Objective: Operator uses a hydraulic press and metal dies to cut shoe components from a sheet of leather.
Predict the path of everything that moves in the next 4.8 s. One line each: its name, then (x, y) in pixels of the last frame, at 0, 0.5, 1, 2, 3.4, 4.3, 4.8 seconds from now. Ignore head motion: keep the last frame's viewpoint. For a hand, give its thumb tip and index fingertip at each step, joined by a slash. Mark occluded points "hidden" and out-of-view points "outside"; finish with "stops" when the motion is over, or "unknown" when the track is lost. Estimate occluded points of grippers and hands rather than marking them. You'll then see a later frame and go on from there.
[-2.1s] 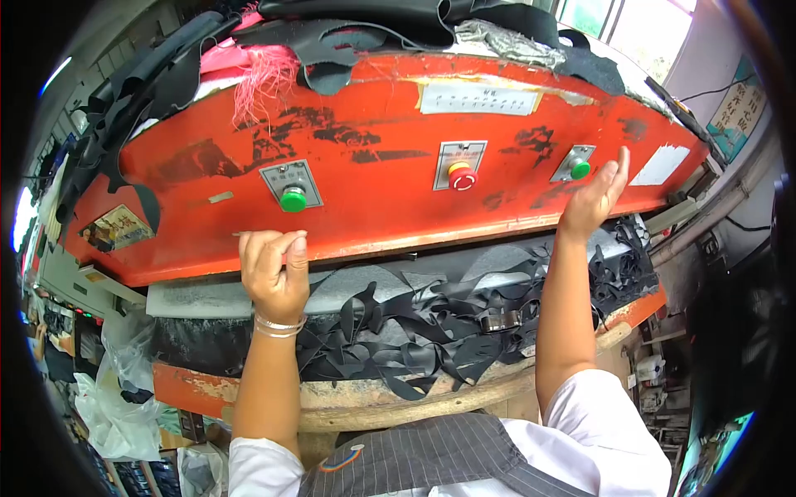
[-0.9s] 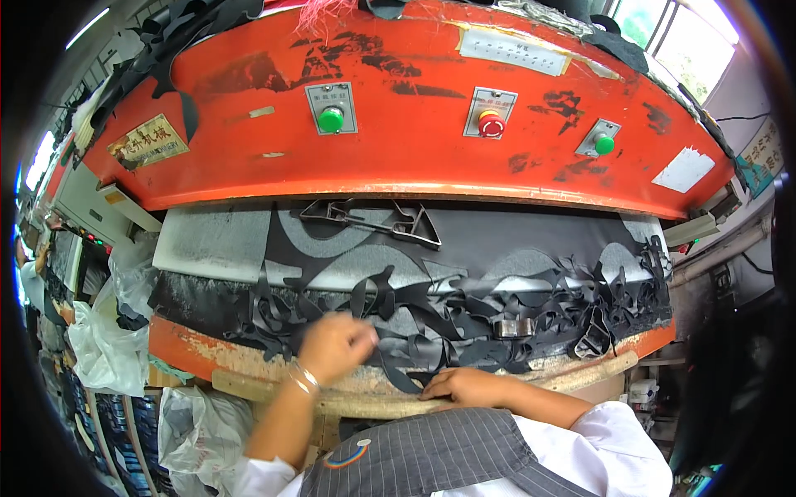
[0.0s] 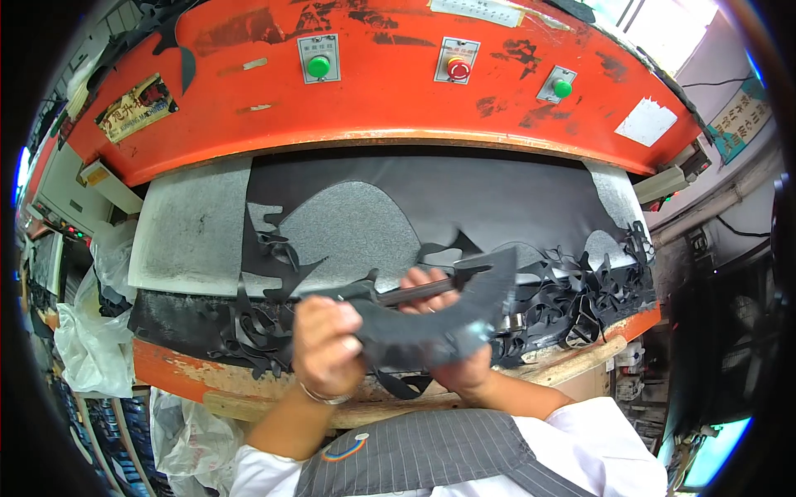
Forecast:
large crescent-shaped metal die: (420, 318) (553, 265) (471, 222) (461, 224) hidden (476, 216) (500, 192)
sliding press table with wooden handle: (392, 283) (392, 283) (392, 283) (392, 283) (457, 343) (541, 253) (541, 253)
small oval metal die: (512, 322) (512, 322) (512, 322) (512, 322) (506, 347) (516, 355) (516, 355)
left hand: (352, 330)/(350, 342) (451, 253)/(437, 216) (363, 260)/(359, 258) (428, 259)/(423, 250) (466, 401)/(454, 397) (438, 275)/(426, 242) (437, 221)/(429, 191)
right hand: (461, 309)/(435, 268) (566, 274)/(537, 246) (451, 216)/(452, 194) (495, 258)/(510, 217) (518, 358)/(529, 346) (442, 216)/(433, 209) (539, 180)/(538, 177)

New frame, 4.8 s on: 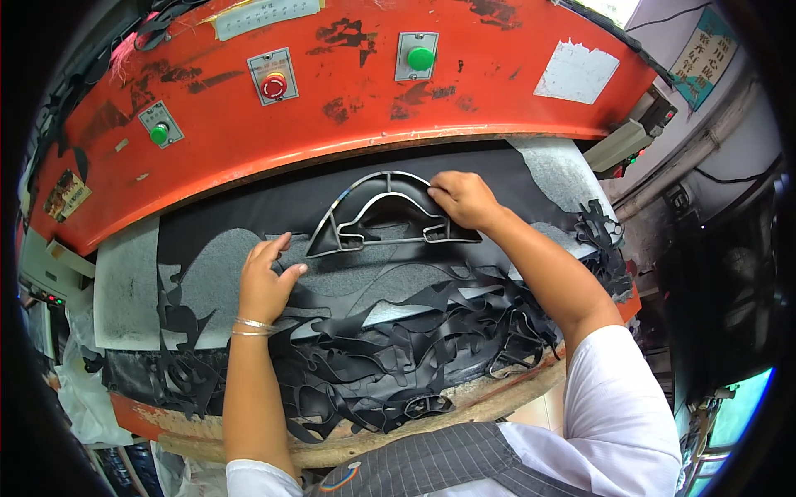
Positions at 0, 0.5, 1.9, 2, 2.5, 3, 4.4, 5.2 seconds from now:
large crescent-shaped metal die: (389, 216) (430, 212) (347, 365) (345, 363) (351, 390) (403, 313) (387, 214) (390, 244)
stack of curved black leather pieces: hidden hidden hidden hidden hidden (303, 433) (305, 396) (305, 396)
left hand: (302, 270)/(289, 239) (331, 237)/(323, 211) (394, 343)/(344, 294) (396, 342)/(353, 302) (371, 378)/(351, 345) (292, 420)/(291, 414) (304, 252)/(300, 246) (262, 267)/(253, 252)
right hand: (431, 191)/(433, 188) (479, 198)/(477, 197) (377, 383)/(364, 338) (381, 379)/(373, 337) (389, 403)/(395, 379) (437, 305)/(445, 286) (444, 247)/(449, 204) (469, 253)/(490, 210)

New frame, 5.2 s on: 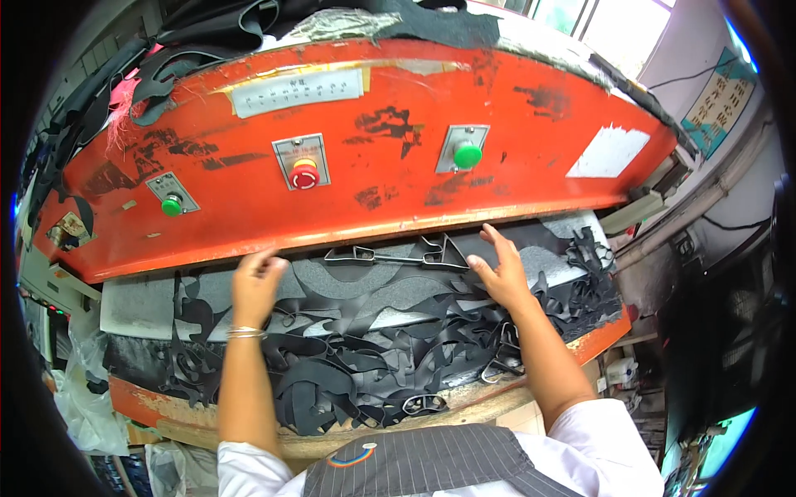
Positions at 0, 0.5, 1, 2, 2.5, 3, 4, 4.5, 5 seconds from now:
large crescent-shaped metal die: (398, 252) hidden hidden (407, 230) (400, 238) (460, 217) (484, 225) (489, 222) (490, 216)
sliding press table with wooden handle: (367, 333) (367, 333) (388, 351) (476, 293) stops
left hand: (282, 264)/(274, 251) (160, 291)/(172, 315) (393, 433)/(384, 432) (367, 217)/(359, 196) (345, 215)/(345, 213) (394, 298)/(354, 265) (461, 261)/(451, 250) (462, 259)/(455, 245) (454, 258)/(447, 244)
right hand: (467, 263)/(487, 226) (500, 249)/(514, 239) (457, 426)/(460, 403) (514, 229)/(512, 213) (546, 242)/(548, 229) (534, 309)/(508, 270) (479, 211)/(476, 207) (530, 246)/(538, 202) (520, 236)/(529, 209)

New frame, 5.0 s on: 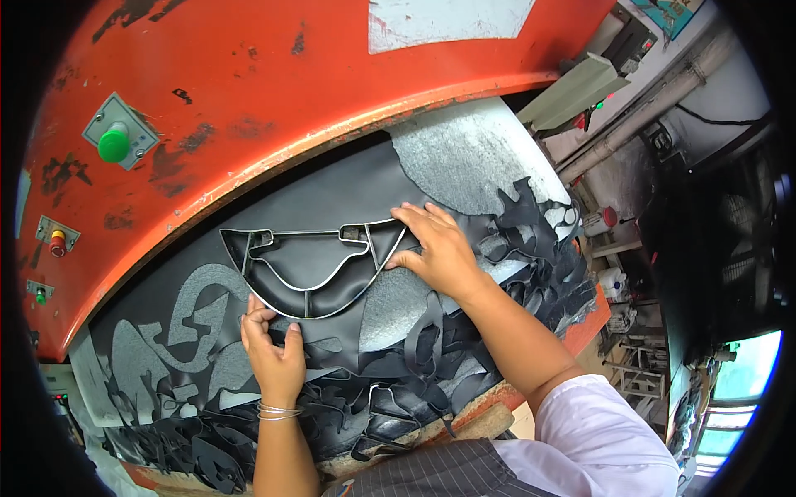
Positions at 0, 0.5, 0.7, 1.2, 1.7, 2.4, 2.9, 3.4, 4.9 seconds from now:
large crescent-shaped metal die: (311, 265) (318, 273) (314, 267) (315, 255) (308, 275) (256, 430) hidden hidden (351, 410)
sliding press table with wooden handle: (354, 354) (354, 354) (354, 354) (354, 354) (354, 354) (354, 354) (354, 354) (339, 418) (351, 352)
right hand: (390, 263)/(399, 212) (399, 291)/(403, 247) (397, 280)/(401, 235) (388, 258)/(394, 210) (394, 268)/(398, 222) (220, 414)/(199, 343) (351, 478)/(363, 456) (430, 456)/(424, 445) (399, 351)/(383, 319)

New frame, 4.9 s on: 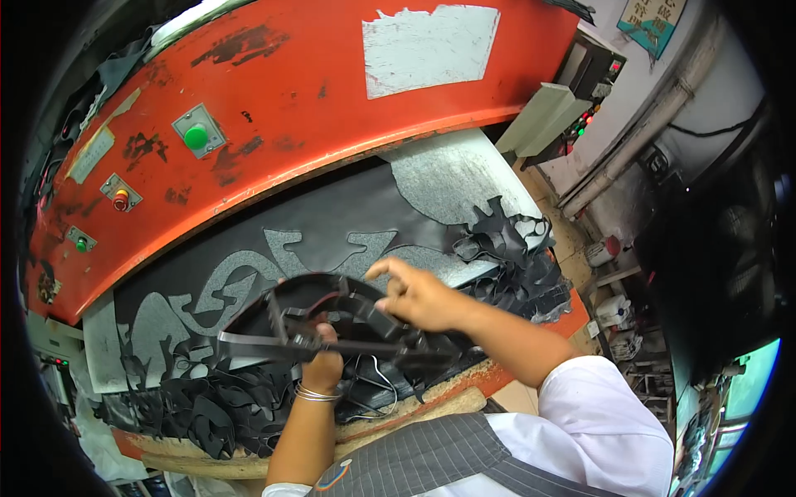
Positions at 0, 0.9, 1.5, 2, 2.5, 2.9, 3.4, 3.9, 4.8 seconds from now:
large crescent-shaped metal die: (333, 323) (322, 355) (364, 231) (357, 218) (372, 208) (370, 202) (367, 203) (368, 205) (325, 266)
stack of curved black leather pieces: (211, 425) (211, 425) (251, 406) (270, 395) stops
left hand: (325, 324)/(303, 292) (346, 347)/(333, 334) (251, 429)/(228, 392) (277, 299)/(272, 270) (297, 255)/(293, 248) (295, 252)/(293, 244) (295, 252)/(293, 243) (295, 256)/(294, 248) (144, 315)/(131, 304)
right hand: (380, 306)/(370, 280) (385, 408)/(369, 362) (407, 273)/(419, 235) (397, 247)/(405, 210) (434, 244)/(437, 212) (434, 244)/(437, 211) (433, 249)/(439, 213) (435, 248)/(441, 213) (354, 304)/(359, 262)

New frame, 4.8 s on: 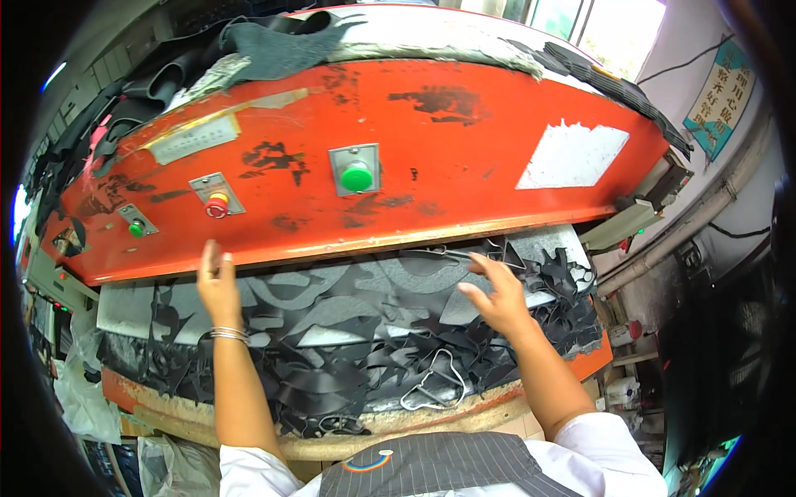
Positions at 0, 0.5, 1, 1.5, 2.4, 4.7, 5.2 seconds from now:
large crescent-shaped metal die: (445, 253) hidden hidden hidden (457, 246) hidden (257, 393)
sliding press table with wooden handle: (354, 345) (354, 345) (345, 355) (335, 340) (324, 339) stops
stack of curved black leather pieces: (298, 385) (298, 385) (246, 372) (217, 362) (219, 406) hidden hidden
left hand: (225, 254)/(209, 241) (148, 303)/(130, 277) (294, 415)/(282, 373) (201, 393)/(200, 385) (213, 440)/(198, 427) outside (304, 417)/(280, 393)
right hand: (462, 288)/(474, 255) (354, 278)/(377, 249) (464, 444)/(467, 424) (480, 441)/(477, 420) (493, 268)/(501, 235) (319, 449)/(312, 428) (431, 409)/(437, 394)

